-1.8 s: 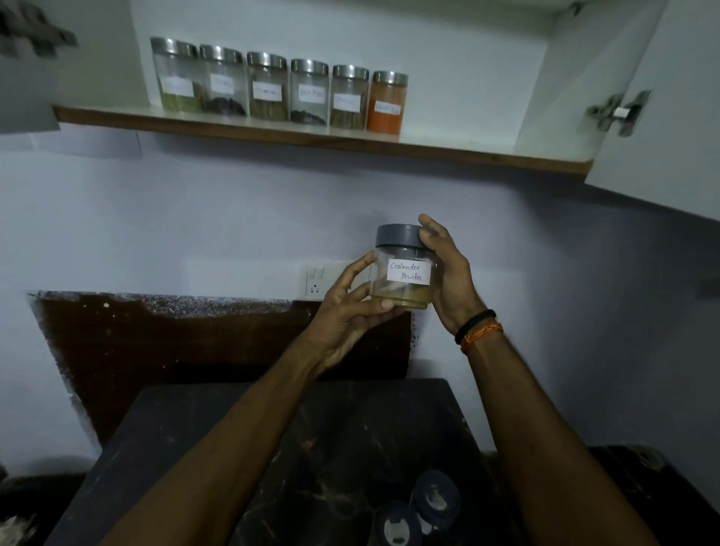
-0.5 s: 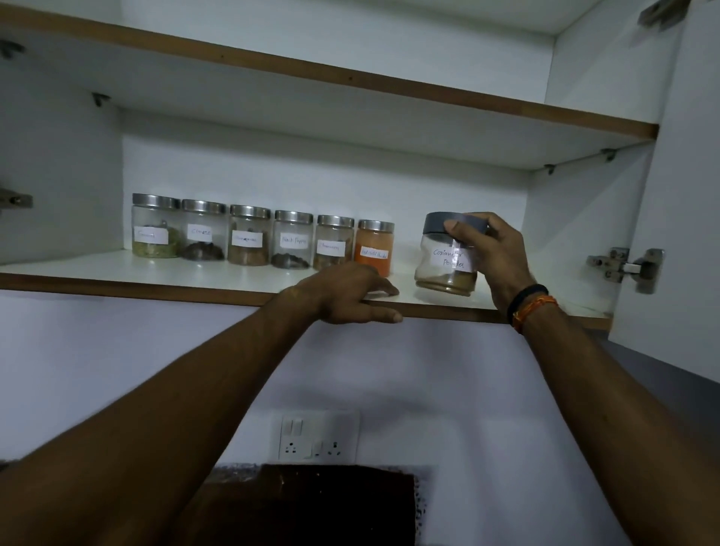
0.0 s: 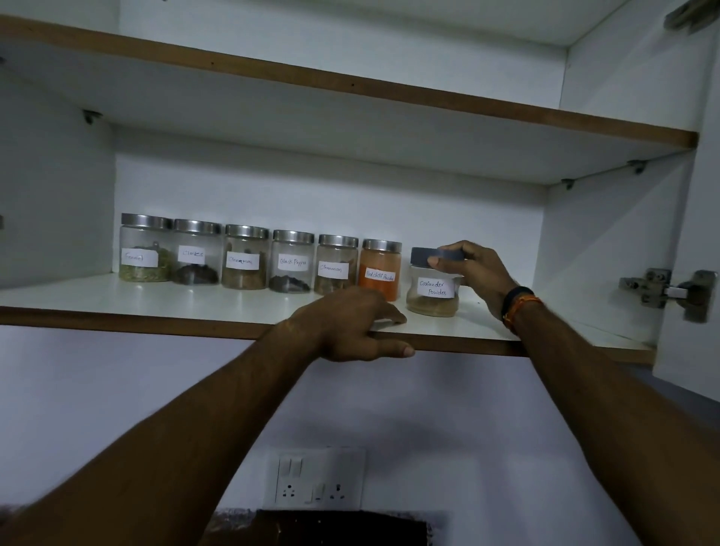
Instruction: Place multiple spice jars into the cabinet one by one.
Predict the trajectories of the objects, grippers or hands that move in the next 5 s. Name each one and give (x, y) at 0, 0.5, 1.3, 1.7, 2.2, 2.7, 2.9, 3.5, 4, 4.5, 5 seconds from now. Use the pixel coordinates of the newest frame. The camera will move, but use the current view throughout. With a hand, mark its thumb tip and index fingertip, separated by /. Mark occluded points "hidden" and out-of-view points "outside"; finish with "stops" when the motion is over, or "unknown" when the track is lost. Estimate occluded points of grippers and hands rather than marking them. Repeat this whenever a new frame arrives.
left hand: (410, 342)/(404, 310) (410, 342)/(402, 312) (407, 341)/(399, 311) (411, 341)/(405, 311) (410, 379)/(403, 325) outside outside outside outside outside outside
right hand: (432, 263)/(437, 257) (422, 261)/(429, 253) (422, 259)/(440, 240) (438, 282)/(438, 276) (463, 414)/(454, 400) outside outside outside outside outside outside

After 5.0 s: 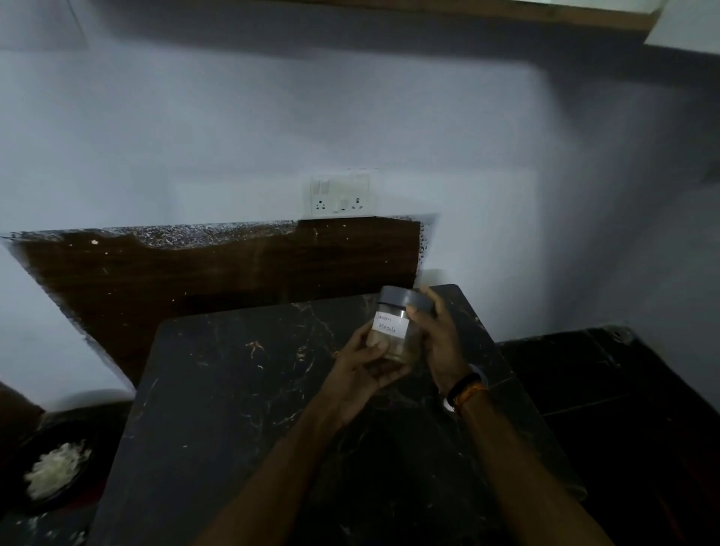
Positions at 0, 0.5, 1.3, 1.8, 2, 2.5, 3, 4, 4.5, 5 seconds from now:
grey-lidded garam masala jar: (397, 324) (443, 272) (569, 2) outside outside outside outside outside stops
left hand: (389, 347)/(388, 323) (450, 305)/(428, 258) (561, 58)/outside outside (508, 8)/outside (492, 15)/outside (495, 14)/outside (492, 13)/outside stops
right hand: (404, 311)/(417, 287) (444, 248)/(449, 231) outside outside outside outside outside outside outside outside

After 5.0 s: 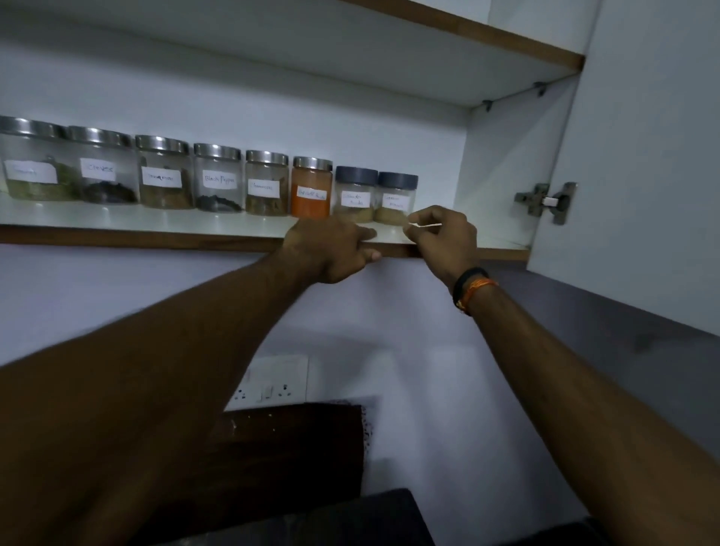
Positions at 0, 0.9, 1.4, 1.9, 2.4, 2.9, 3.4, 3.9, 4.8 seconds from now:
grey-lidded black pepper jar: hidden outside outside outside outside outside outside (409, 490) (462, 250)
left hand: (380, 251)/(372, 231) outside outside outside outside outside outside outside/(380, 453) (457, 296)/(437, 238)
right hand: (411, 225)/(412, 220) outside outside outside outside outside outside (432, 443)/(420, 410) (460, 197)/(470, 187)

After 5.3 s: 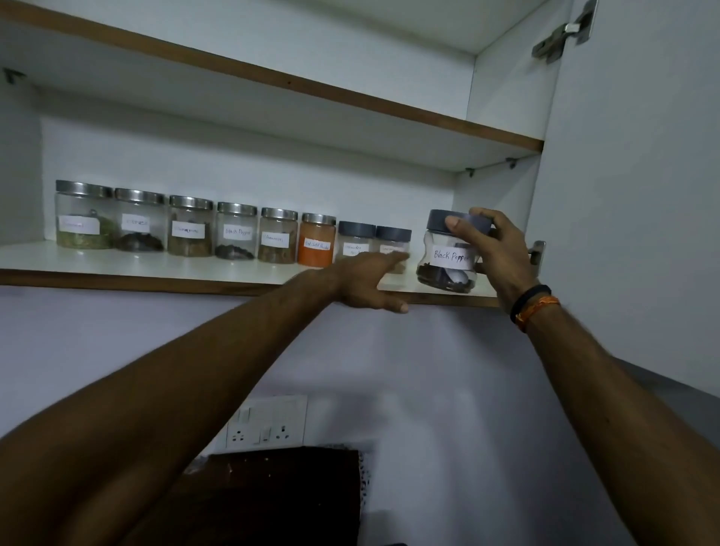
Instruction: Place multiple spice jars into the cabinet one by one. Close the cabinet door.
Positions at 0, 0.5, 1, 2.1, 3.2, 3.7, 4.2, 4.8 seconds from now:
grey-lidded black pepper jar: (452, 251) (443, 261) (434, 256) (425, 254) stops
left hand: (411, 304)/(408, 252) (400, 300)/(393, 278) (401, 298)/(395, 277) (400, 298)/(395, 278) (400, 297)/(391, 279) (342, 339)/(353, 286) (136, 343)/(140, 314) unknown
right hand: (453, 221)/(468, 213) (436, 237)/(451, 238) (428, 237)/(440, 237) (424, 239)/(431, 237) (403, 256)/(397, 256) (357, 273)/(358, 289) (151, 253)/(149, 253) unknown

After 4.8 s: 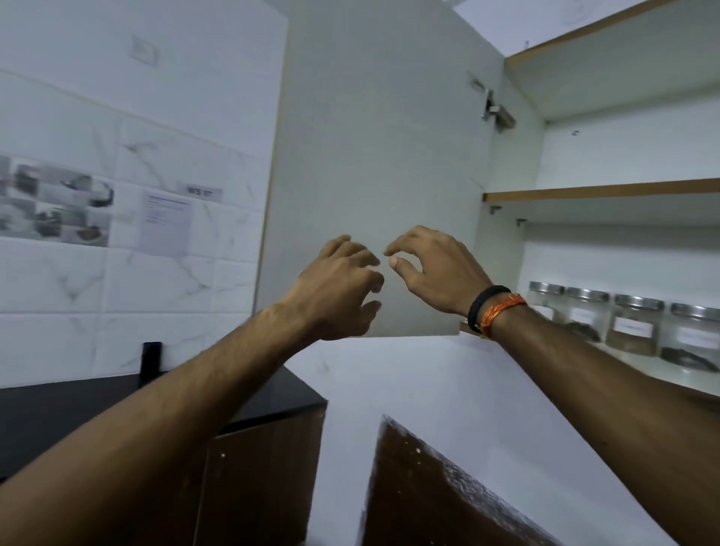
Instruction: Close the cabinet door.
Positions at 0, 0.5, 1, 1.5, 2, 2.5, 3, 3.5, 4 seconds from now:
left wooden cabinet door: (377, 175) (381, 167) (390, 167) (444, 181) (578, 197) (616, 201) (611, 206) (604, 223) (594, 233)
left hand: (380, 301)/(379, 284) (284, 259)/(272, 255) (308, 270)/(310, 268) (436, 324)/(430, 266) (672, 361)/(586, 237) outside/(688, 276) outside/(712, 323) (718, 394)/(703, 329) outside/(702, 324)
right hand: (394, 256)/(388, 251) (305, 193)/(283, 170) (285, 180)/(301, 184) (401, 172)/(401, 173) (639, 192)/(624, 187) outside outside (719, 297)/outside outside

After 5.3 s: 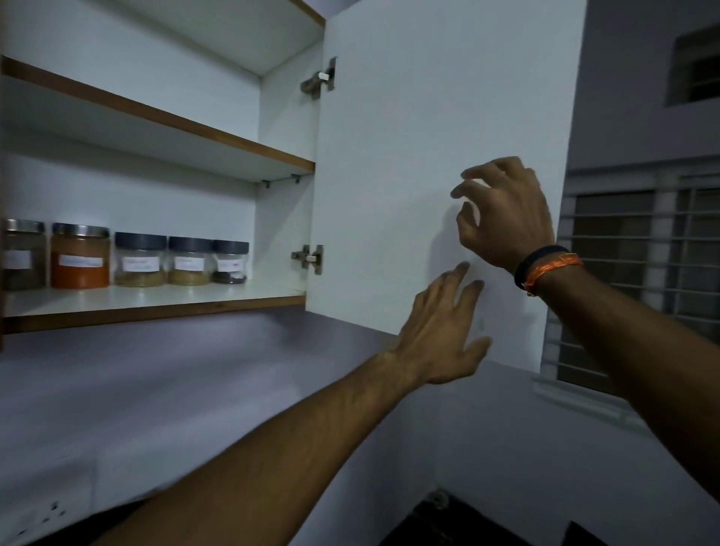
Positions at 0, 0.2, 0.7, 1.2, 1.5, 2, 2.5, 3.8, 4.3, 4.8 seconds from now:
right wooden cabinet door: (444, 175) (444, 175) (443, 169) (429, 164) (374, 165) (241, 149) (228, 152) (200, 181) (213, 183) (221, 171)
left hand: (488, 339)/(476, 278) (536, 329)/(498, 264) (567, 327)/(493, 238) (531, 342)/(455, 226) (437, 341)/(379, 211) (183, 323)/(175, 236) (61, 318)/(39, 232) (37, 298)/outside (36, 298)/outside (29, 300)/outside
right hand: (472, 209)/(465, 196) (510, 209)/(505, 191) (525, 189)/(526, 174) (497, 160)/(501, 123) (398, 139)/(426, 65) (143, 136)/(167, 32) (27, 173)/(34, 104) (6, 213)/(28, 163) (13, 221)/(36, 172) (23, 239)/(41, 181)

